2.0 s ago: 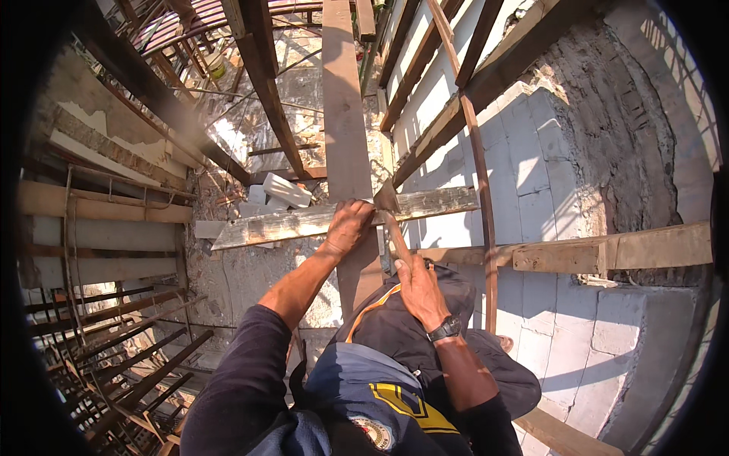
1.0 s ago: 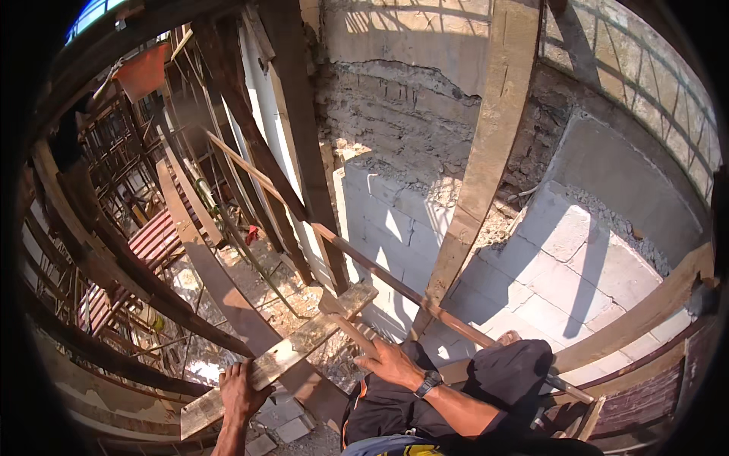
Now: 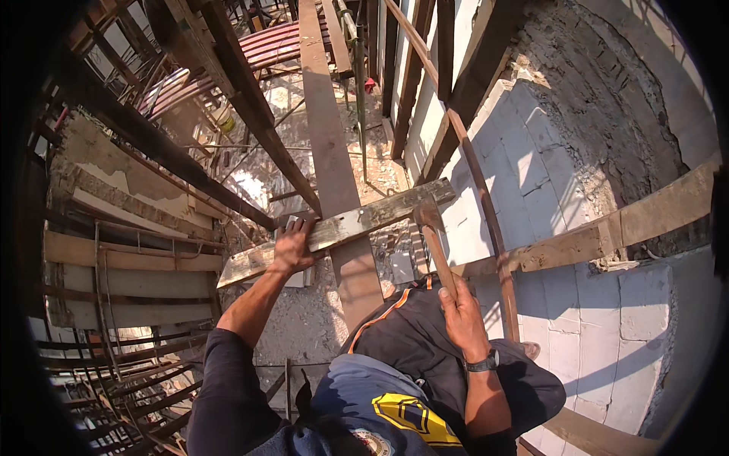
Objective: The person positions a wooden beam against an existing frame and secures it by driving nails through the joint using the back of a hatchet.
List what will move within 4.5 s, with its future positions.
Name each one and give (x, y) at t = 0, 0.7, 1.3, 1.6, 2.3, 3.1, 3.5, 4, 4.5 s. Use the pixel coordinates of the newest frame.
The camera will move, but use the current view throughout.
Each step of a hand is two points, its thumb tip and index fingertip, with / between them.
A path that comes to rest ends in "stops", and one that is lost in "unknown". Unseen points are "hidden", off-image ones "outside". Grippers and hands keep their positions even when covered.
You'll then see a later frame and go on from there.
weathered wooden beam with angled end: (336, 230) (344, 226) (344, 226) (344, 225) (343, 226) (345, 226) (363, 211) (599, 125) hidden
hatchet with wooden handle: (436, 247) (387, 229) (389, 224) (378, 201) (495, 205) (453, 228) (472, 226) (607, 298) (667, 253)
left hand: (324, 255)/(313, 222) (329, 253)/(323, 223) (327, 252)/(322, 223) (326, 253)/(321, 226) (327, 252)/(323, 225) (326, 256)/(320, 228) (327, 246)/(321, 213) (648, 235)/(678, 230) unknown
right hand: (444, 288)/(447, 274) (388, 259)/(398, 256) (389, 259)/(400, 262) (374, 245)/(390, 243) (394, 247)/(402, 243) (388, 259)/(398, 258) (440, 271)/(461, 264) (576, 299)/(603, 288) (643, 249)/(658, 244)

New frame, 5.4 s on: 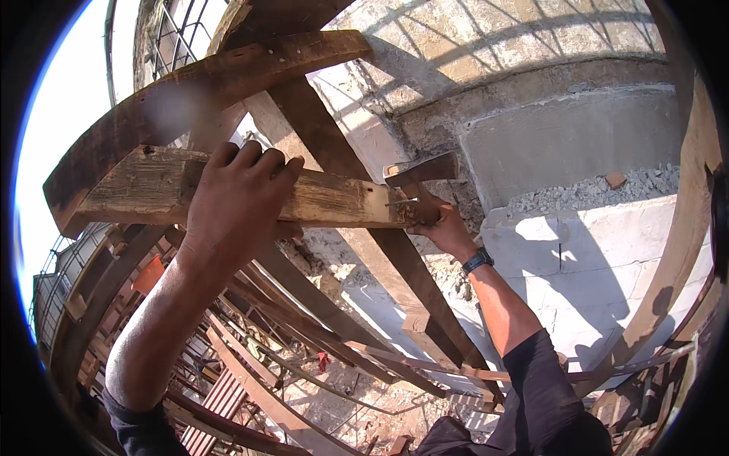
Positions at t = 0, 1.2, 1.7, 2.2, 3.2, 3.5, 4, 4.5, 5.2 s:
weathered wooden beam with angled end: (268, 192) (273, 176) (266, 174) (279, 168) (261, 167) (253, 161) (263, 174) (261, 173) (264, 158)
hatchet with wooden handle: (419, 192) (433, 179) (436, 181) (440, 180) (433, 179) (439, 176) (455, 199) (449, 202) (446, 183)
left hand: (291, 226)/(298, 161) (155, 201)/(144, 101) (146, 197)/(150, 105) (143, 186)/(157, 90) (298, 190)/(332, 144) (300, 183)/(323, 149) (291, 191)/(330, 147) (301, 196)/(342, 165) (307, 185)/(346, 156)
right hand: (411, 231)/(415, 199) (419, 224)/(427, 189) (419, 221)/(423, 192) (422, 223)/(427, 191) (416, 221)/(422, 188) (420, 221)/(425, 192) (441, 228)/(446, 227) (421, 239)/(440, 204) (420, 222)/(431, 199)

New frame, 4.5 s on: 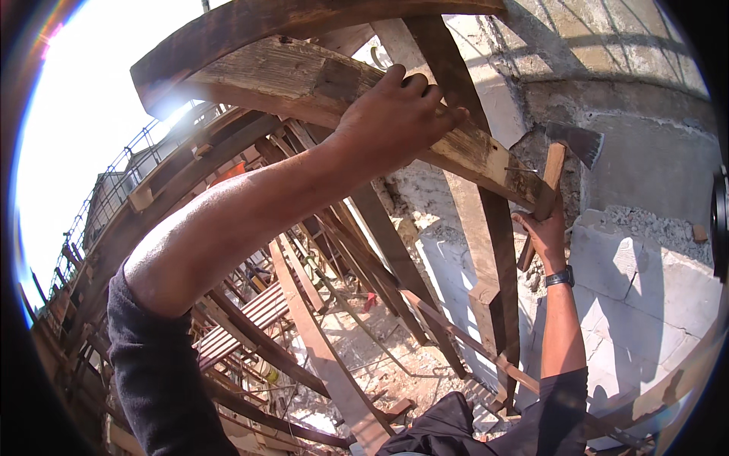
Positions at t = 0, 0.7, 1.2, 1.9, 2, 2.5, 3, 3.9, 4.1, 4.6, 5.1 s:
weathered wooden beam with angled end: (376, 100) (379, 88) (380, 101) (370, 92) (368, 90) (376, 100) (384, 98) (423, 117) (432, 126) (448, 135) (420, 122)
hatchet with wooden handle: (550, 186) (550, 166) (551, 165) (549, 162) (547, 161) (549, 160) (554, 165) (546, 163) (540, 169) (563, 182) (539, 235)
left hand: (416, 131)/(465, 112) (424, 122)/(470, 105) (413, 138)/(468, 101) (409, 142)/(459, 104) (403, 148)/(454, 107) (224, 82)/(200, 2) (242, 95)/outside (237, 92)/(293, 1) (230, 92)/(288, 9) stops
right hand: (514, 212)/(541, 185) (517, 196)/(532, 177) (518, 190)/(529, 177) (516, 191)/(531, 172) (514, 190)/(530, 171) (516, 190)/(531, 170) (519, 191)/(534, 171) (511, 192)/(526, 176) (509, 195)/(527, 170) (533, 200)/(539, 194) (534, 267)/(524, 272)

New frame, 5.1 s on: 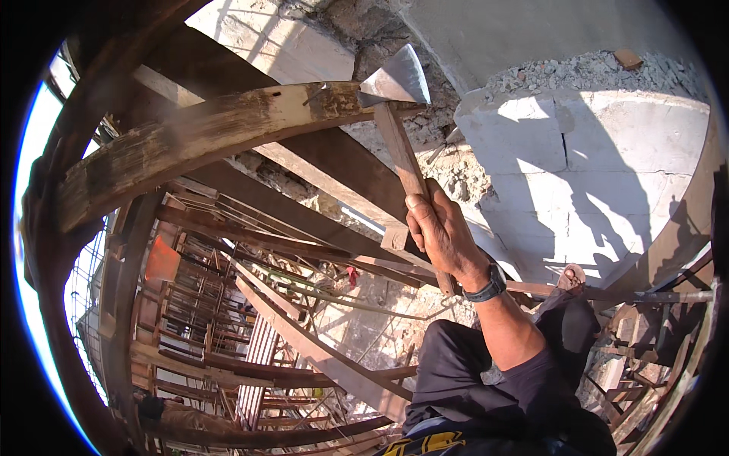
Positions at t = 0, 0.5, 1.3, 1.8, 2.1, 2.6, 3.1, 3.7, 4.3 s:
weathered wooden beam with angled end: (222, 127) (229, 124) (232, 117) (202, 146) (180, 139) (168, 148) (173, 120) (208, 135) (181, 136)
hatchet with wooden handle: (402, 157) (396, 144) (456, 75) (335, 87) (367, 61) (375, 60) (382, 56) (356, 72) (372, 67)
left hand: (77, 224)/(65, 149) (81, 219)/(65, 134) (80, 222)/(62, 144) (75, 242)/(54, 160) (80, 212)/(54, 176) (158, 196)/(130, 155) (196, 133)/(217, 71) (270, 143)/(271, 83) (276, 126)/(264, 98)
right hand: (412, 197)/(410, 205) (388, 192)/(389, 192) (409, 130)/(422, 133) (318, 137)/(332, 125) (336, 109)/(354, 99) (345, 107)/(354, 96) (349, 97)/(363, 91) (333, 116)/(352, 110) (340, 109)/(355, 103)

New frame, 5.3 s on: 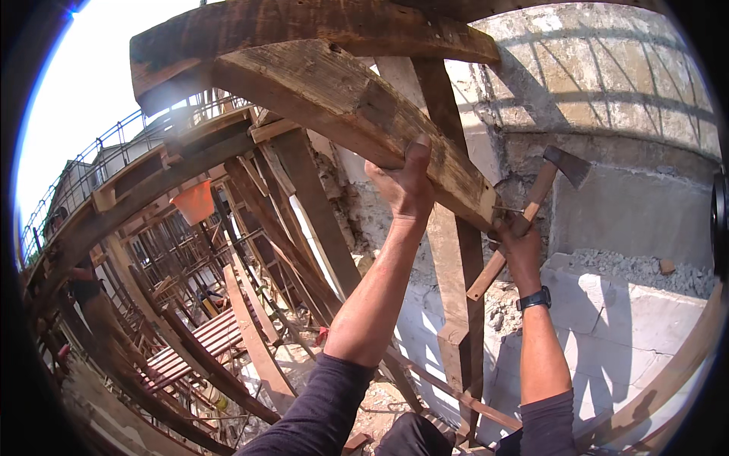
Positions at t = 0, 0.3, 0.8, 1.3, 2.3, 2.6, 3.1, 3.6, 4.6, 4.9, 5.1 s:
weathered wooden beam with angled end: (387, 120) (385, 120) (389, 131) (397, 147) (407, 167) (404, 167) (403, 168) (398, 168) (385, 147) (372, 149) (373, 149)
hatchet with wooden handle: (532, 205) (531, 205) (534, 210) (515, 297) (634, 313) (574, 271) (635, 292) (646, 320) (638, 345) (586, 309) (562, 314)
left hand: (420, 138)/(397, 121) (420, 138)/(396, 119) (407, 133)/(395, 119) (367, 126)/(374, 112) (358, 126)/(363, 109) (358, 133)/(356, 113) (355, 132)/(355, 112) (349, 133)/(349, 110) (374, 141)/(360, 119) (378, 149)/(358, 131) (373, 148)/(359, 131)
right hand: (496, 221)/(501, 213) (495, 221)/(499, 215) (498, 221)/(504, 216) (500, 322)/(498, 325) (598, 318)/(575, 309) (556, 301)/(535, 306) (610, 311)/(585, 307) (618, 324)/(591, 314) (639, 348)/(617, 337) (573, 331)/(547, 337) (543, 332)/(527, 340)

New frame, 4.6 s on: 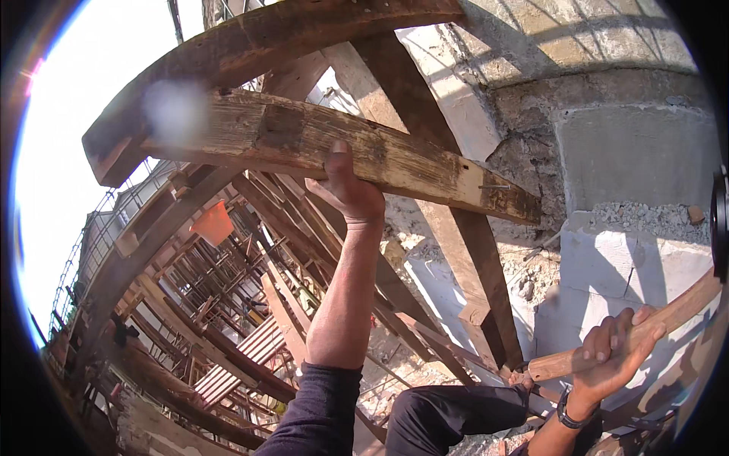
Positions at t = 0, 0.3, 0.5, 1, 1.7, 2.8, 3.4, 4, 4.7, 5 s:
weathered wooden beam with angled end: (342, 148) (332, 153) (332, 153) (337, 141) (337, 152) (336, 135) (334, 139) (334, 141) stops
hatchet with wooden handle: (661, 323) (598, 282) (573, 290) (568, 283) (554, 289) (531, 293) (532, 291) (526, 293) stops
left hand: (325, 147)/(313, 127) (333, 153)/(317, 138) (328, 154)/(318, 137) (335, 143)/(327, 129) (328, 151)/(325, 134) (334, 139)/(331, 125) (336, 139)/(333, 121) (329, 145)/(328, 130) (328, 150)/(323, 139) (328, 146)/(328, 134)
right hand: (662, 326)/(636, 314) (584, 310)/(558, 317) (552, 313)/(538, 322) (543, 310)/(538, 321) (532, 311)/(529, 317) (506, 317)/(512, 323) (506, 313)/(512, 322) (504, 313)/(510, 322) (501, 316)/(507, 324) (499, 318)/(507, 323)

